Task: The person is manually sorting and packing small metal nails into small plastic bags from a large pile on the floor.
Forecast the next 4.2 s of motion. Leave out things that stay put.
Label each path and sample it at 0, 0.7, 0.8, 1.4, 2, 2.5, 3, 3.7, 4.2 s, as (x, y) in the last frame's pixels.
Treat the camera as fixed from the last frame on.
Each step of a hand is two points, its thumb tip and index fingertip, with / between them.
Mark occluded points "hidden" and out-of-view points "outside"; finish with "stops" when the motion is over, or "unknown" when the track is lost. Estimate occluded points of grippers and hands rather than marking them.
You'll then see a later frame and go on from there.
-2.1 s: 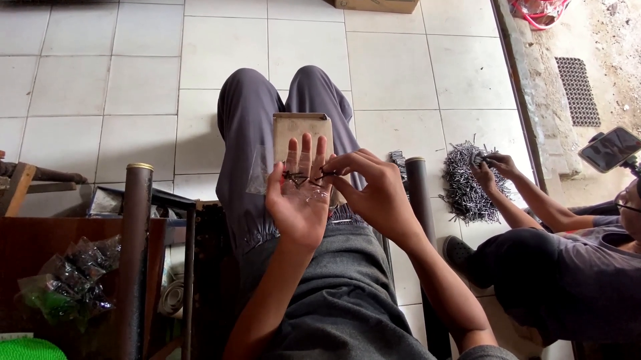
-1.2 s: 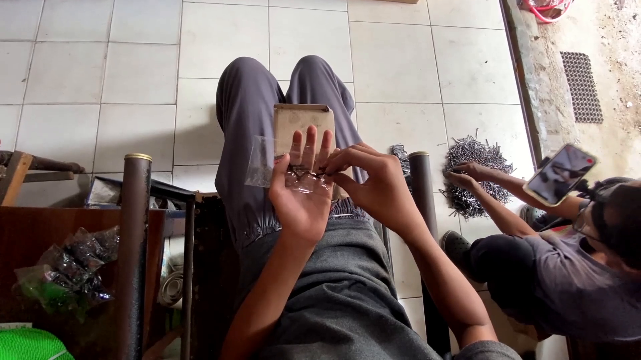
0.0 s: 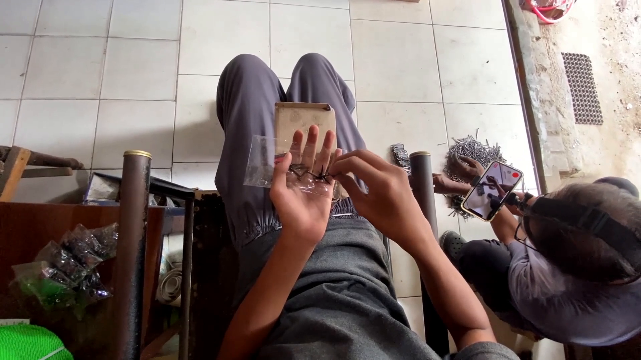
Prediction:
clear plastic bag: (287, 165) (289, 165) (290, 165) (285, 165) (279, 163) (277, 165) (278, 163) (280, 164) (278, 149)
bunch of black screws: (327, 177) hidden hidden hidden (328, 161) (341, 164) (329, 170) (325, 175) (317, 153)
left hand: (287, 154)/(298, 134) (282, 151)/(304, 133) (291, 154)/(304, 135) (283, 155)/(299, 135) (277, 156)/(292, 129) (280, 161)/(293, 126) (261, 159)/(297, 127) (264, 158)/(301, 128) (259, 147)/(291, 117)
right hand: (336, 175)/(327, 171) (341, 176)/(321, 182) (345, 176)/(323, 182) (338, 166)/(321, 169) (338, 165)/(331, 162) (340, 167)/(346, 158) (329, 172)/(335, 163) (323, 180)/(331, 169) (313, 157)/(321, 146)

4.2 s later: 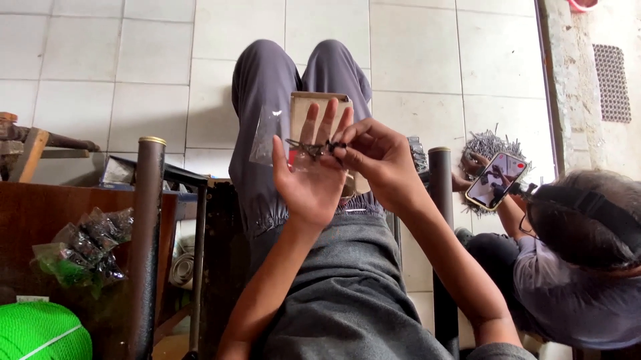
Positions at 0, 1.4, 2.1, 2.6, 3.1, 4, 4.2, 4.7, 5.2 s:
clear plastic bag: (294, 141) (293, 54) (308, 65) (309, 77) (303, 78) (294, 81) (295, 81) (300, 71) (312, 66)
bunch of black screws: (335, 146) (330, 50) (323, 60) (336, 54) (340, 70) (326, 64) (324, 71) (334, 57) (349, 48)
left hand: (275, 138)/(308, 108) (278, 45)/(303, 7) (291, 54)/(307, 22) (296, 66)/(302, 47) (314, 60)/(304, 37) (322, 61)/(290, 33) (319, 61)/(290, 36) (315, 60)/(298, 33) (346, 60)/(323, 22)
right hand: (331, 150)/(340, 139) (329, 57)/(333, 44) (324, 67)/(325, 49) (340, 60)/(343, 46) (348, 76)/(341, 63) (325, 74)/(321, 65) (320, 77)/(317, 72) (335, 66)/(334, 50) (346, 56)/(353, 47)

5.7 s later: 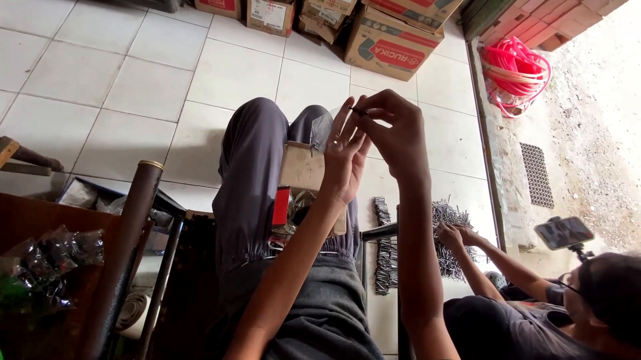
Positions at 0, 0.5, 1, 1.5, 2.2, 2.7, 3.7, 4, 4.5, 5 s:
clear plastic bag: (333, 122) (356, 114) (399, 125) (401, 124) (403, 123) (408, 118) (398, 119) (398, 118) (399, 120) (377, 106)
bunch of black screws: (358, 111) (382, 106) (418, 94) (409, 91) (408, 94) (418, 88) (408, 91) stops
left hand: (366, 132)/(350, 99) (338, 125)/(358, 99) (392, 154)/(395, 145) (391, 164)/(392, 143) (402, 155)/(400, 135) (395, 155)/(404, 133) (388, 145)/(398, 127) (384, 142)/(396, 125) (382, 144)/(397, 122) (360, 117)/(360, 106)
right hand: (356, 117)/(357, 108) (381, 115)/(387, 105) (414, 100)/(425, 93) (405, 97)/(414, 91) (405, 98)/(412, 93) (414, 93)/(425, 89) (404, 96)/(415, 89) stops

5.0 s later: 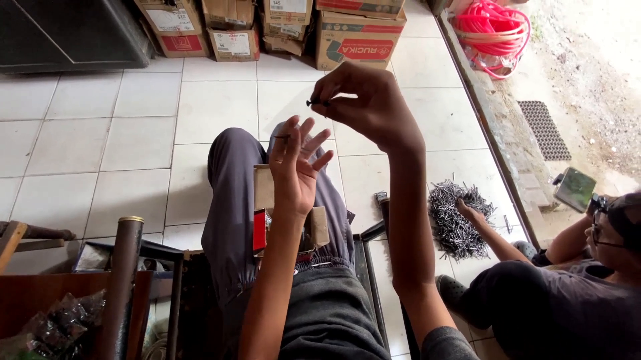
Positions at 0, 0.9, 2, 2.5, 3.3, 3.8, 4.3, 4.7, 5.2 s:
clear plastic bag: (302, 120) (285, 122) (276, 123) (222, 106) (258, 98) (257, 101) (259, 98) (268, 99) (269, 100)
bunch of black screws: (316, 103) (298, 119) (282, 153) hidden hidden hidden hidden hidden hidden
bunch of black screws: hidden hidden hidden hidden hidden hidden (277, 222) (297, 151) (292, 83)
left hand: (295, 133)/(297, 121) (274, 134)/(285, 117) (266, 132)/(275, 115) (234, 136)/(217, 116) (253, 130)/(242, 111) (256, 131)/(245, 112) (257, 129)/(246, 112) (261, 133)/(252, 114) (270, 134)/(262, 113)
right hand: (317, 109)/(323, 101) (302, 107)/(296, 103) (310, 88)/(307, 89) (281, 208)/(273, 212) (283, 241)/(281, 240) (280, 235)/(274, 232) (280, 223)/(272, 219) (301, 149)/(297, 138) (301, 82)/(286, 73)

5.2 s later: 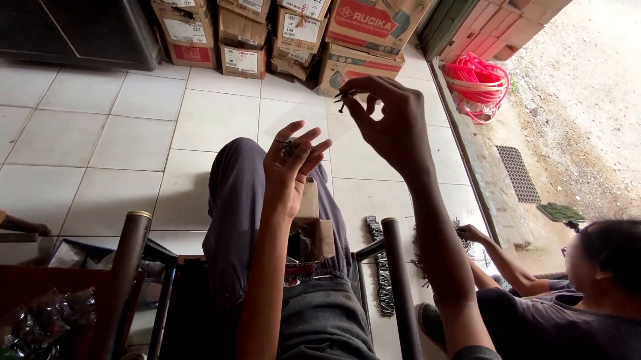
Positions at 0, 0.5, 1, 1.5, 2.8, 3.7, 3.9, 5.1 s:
clear plastic bag: (309, 113) (307, 116) (306, 117) (307, 119) (295, 114) (300, 114) (306, 115) (297, 115)
bunch of black screws: (343, 100) (336, 105) (329, 126) (332, 131) hidden hidden hidden hidden
bunch of black screws: hidden hidden hidden hidden hidden (321, 185) (331, 172) (309, 154)
left hand: (305, 143)/(299, 124) (307, 143)/(303, 125) (311, 146)/(307, 127) (312, 147)/(308, 127) (287, 140)/(279, 124) (291, 141)/(284, 123) (299, 142)/(291, 125) (298, 147)/(296, 125)
right hand: (350, 100)/(340, 91) (343, 103)/(335, 94) (342, 100)/(341, 94) (338, 116)/(333, 109) (297, 253)/(298, 253) (323, 194)/(318, 180) (332, 180)/(327, 164) (339, 105)/(338, 93)

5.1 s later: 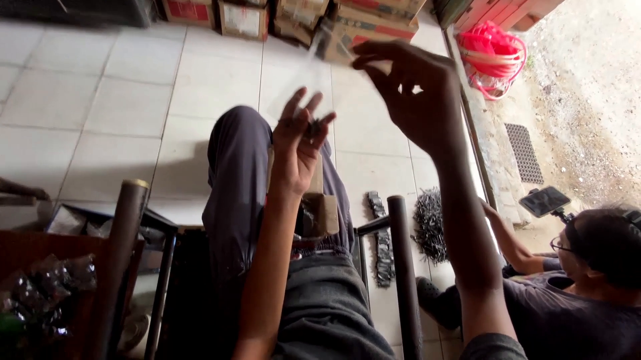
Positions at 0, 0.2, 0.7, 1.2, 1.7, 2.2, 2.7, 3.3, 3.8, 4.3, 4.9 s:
clear plastic bag: (306, 80) (285, 69) (301, 73) (308, 76) (298, 70) (314, 78) (318, 79) (316, 80) (303, 75) (299, 81) (318, 82)
bunch of black screws: hidden hidden hidden hidden (329, 142) (335, 68) (343, 64) (336, 82) hidden hidden hidden
left hand: (306, 117)/(303, 92) (270, 106)/(263, 84) (289, 107)/(283, 88) (294, 106)/(289, 89) (288, 104)/(282, 86) (297, 109)/(295, 87) (299, 110)/(298, 88) (299, 113)/(299, 89) (286, 106)/(282, 86) (286, 110)/(280, 89) (295, 109)/(291, 89)
right hand: (356, 68)/(356, 53) (318, 174)/(304, 154) (299, 221)/(301, 221) (300, 220)/(302, 221) (334, 144)/(324, 134) (338, 66)/(329, 59) (348, 72)/(342, 60) (338, 74)/(338, 73) (373, 92)/(358, 84) (302, 217)/(300, 225) (302, 205)/(301, 204)

